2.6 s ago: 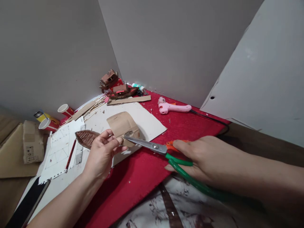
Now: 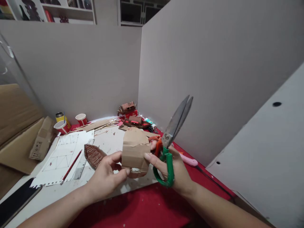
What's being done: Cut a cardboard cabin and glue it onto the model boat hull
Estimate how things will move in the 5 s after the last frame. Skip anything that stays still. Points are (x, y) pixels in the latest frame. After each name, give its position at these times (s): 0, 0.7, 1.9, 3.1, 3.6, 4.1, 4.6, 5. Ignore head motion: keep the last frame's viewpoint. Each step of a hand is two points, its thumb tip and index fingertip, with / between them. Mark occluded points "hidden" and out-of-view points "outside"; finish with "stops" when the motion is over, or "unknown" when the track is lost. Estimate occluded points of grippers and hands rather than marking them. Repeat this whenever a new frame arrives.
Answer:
scissors with green and orange handles: (166, 144) (154, 143) hidden (150, 158) stops
folded cardboard cabin piece: (136, 152) (119, 152) (124, 162) (131, 154) (131, 155) (130, 156) (127, 158) (123, 168)
left hand: (135, 169)/(139, 156) (117, 144)/(117, 140) (122, 155)/(123, 137) (119, 154)/(120, 139) (123, 147)/(117, 151) (124, 147)/(118, 155) (122, 146)/(116, 158) (125, 151)/(121, 159)
right hand: (144, 154)/(151, 153) (138, 152)/(143, 152) (138, 155)/(131, 153) (140, 149)/(138, 143) (145, 155)/(139, 144) (143, 155)/(135, 146) (134, 158)/(128, 148) (135, 161)/(127, 153)

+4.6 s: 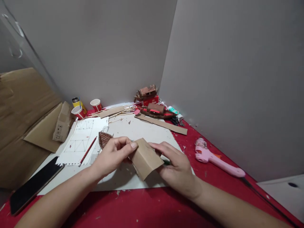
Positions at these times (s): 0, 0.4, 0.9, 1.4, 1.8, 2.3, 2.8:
scissors with green and orange handles: (165, 161) (165, 161) (165, 161) (165, 161) (165, 161) (165, 161) (155, 151)
folded cardboard cabin piece: (145, 158) (140, 169) (142, 157) (149, 167) (150, 170) (150, 166) (123, 137)
left hand: (139, 143)/(131, 156) (142, 150)/(137, 157) (137, 148)/(132, 154) (148, 162)/(142, 166) (147, 164)/(141, 170) (146, 157)/(142, 161) (118, 130)/(118, 134)
right hand: (152, 157)/(146, 146) (155, 162)/(145, 153) (155, 152)/(151, 138) (154, 161)/(151, 162) (155, 163)/(149, 165) (156, 153)/(150, 161) (180, 167)/(172, 165)

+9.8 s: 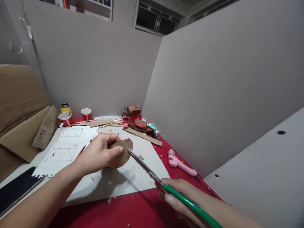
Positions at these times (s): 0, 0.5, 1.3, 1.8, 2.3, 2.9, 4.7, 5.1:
scissors with green and orange handles: (161, 183) (161, 183) (162, 183) (162, 184) (165, 187) (163, 182) (157, 164) (149, 164)
folded cardboard cabin piece: (120, 153) (123, 154) (125, 154) (123, 154) (124, 155) (124, 152) (117, 147) (118, 147)
left hand: (125, 149)/(122, 153) (125, 151)/(121, 156) (127, 149)/(123, 156) (128, 148)/(124, 153) (129, 150)/(125, 155) (127, 146)/(125, 150) (121, 145)/(123, 142) (123, 146)/(123, 148)
right hand: (163, 192)/(165, 204) (160, 194)/(166, 202) (160, 193)/(164, 203) (161, 195)/(166, 206) (166, 200)/(161, 198) (168, 196)/(160, 188) (166, 171)/(174, 172) (157, 171)/(161, 168)

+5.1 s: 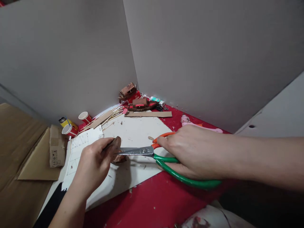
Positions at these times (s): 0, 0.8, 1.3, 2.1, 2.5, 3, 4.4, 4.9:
scissors with green and orange handles: (154, 152) (151, 150) (154, 156) (158, 155) (161, 154) (160, 153) (161, 146) (164, 147)
left hand: (117, 147)/(120, 146) (120, 142)/(121, 142) (115, 147)/(117, 141) (113, 149)/(116, 141) (116, 148)/(116, 142) (118, 144)/(117, 140) (120, 141)/(116, 140) (120, 140)/(116, 138)
right hand: (164, 157)/(169, 152) (156, 157)/(160, 150) (160, 163)/(164, 160) (162, 165)/(172, 166) (164, 166)/(175, 165) (162, 163)/(177, 164) (162, 156)/(172, 154) (167, 156)/(175, 156)

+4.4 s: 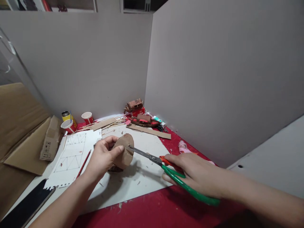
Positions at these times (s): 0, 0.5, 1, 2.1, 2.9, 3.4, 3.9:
scissors with green and orange handles: (162, 163) (164, 165) (166, 169) (173, 172) (163, 170) (163, 170) (166, 175)
folded cardboard cabin piece: (123, 151) (125, 151) (128, 153) (129, 158) (129, 154) (127, 155) (129, 158)
left hand: (128, 147)/(123, 145) (128, 146)/(123, 144) (131, 149)/(128, 148) (131, 153)/(133, 144) (131, 149)/(132, 144) (128, 151)/(129, 145) (131, 152)/(132, 146)
right hand: (163, 172)/(170, 173) (166, 174)/(173, 176) (165, 180)/(176, 182) (171, 188)/(183, 187) (159, 180)/(173, 178) (158, 183)/(170, 178) (160, 188)/(177, 185)

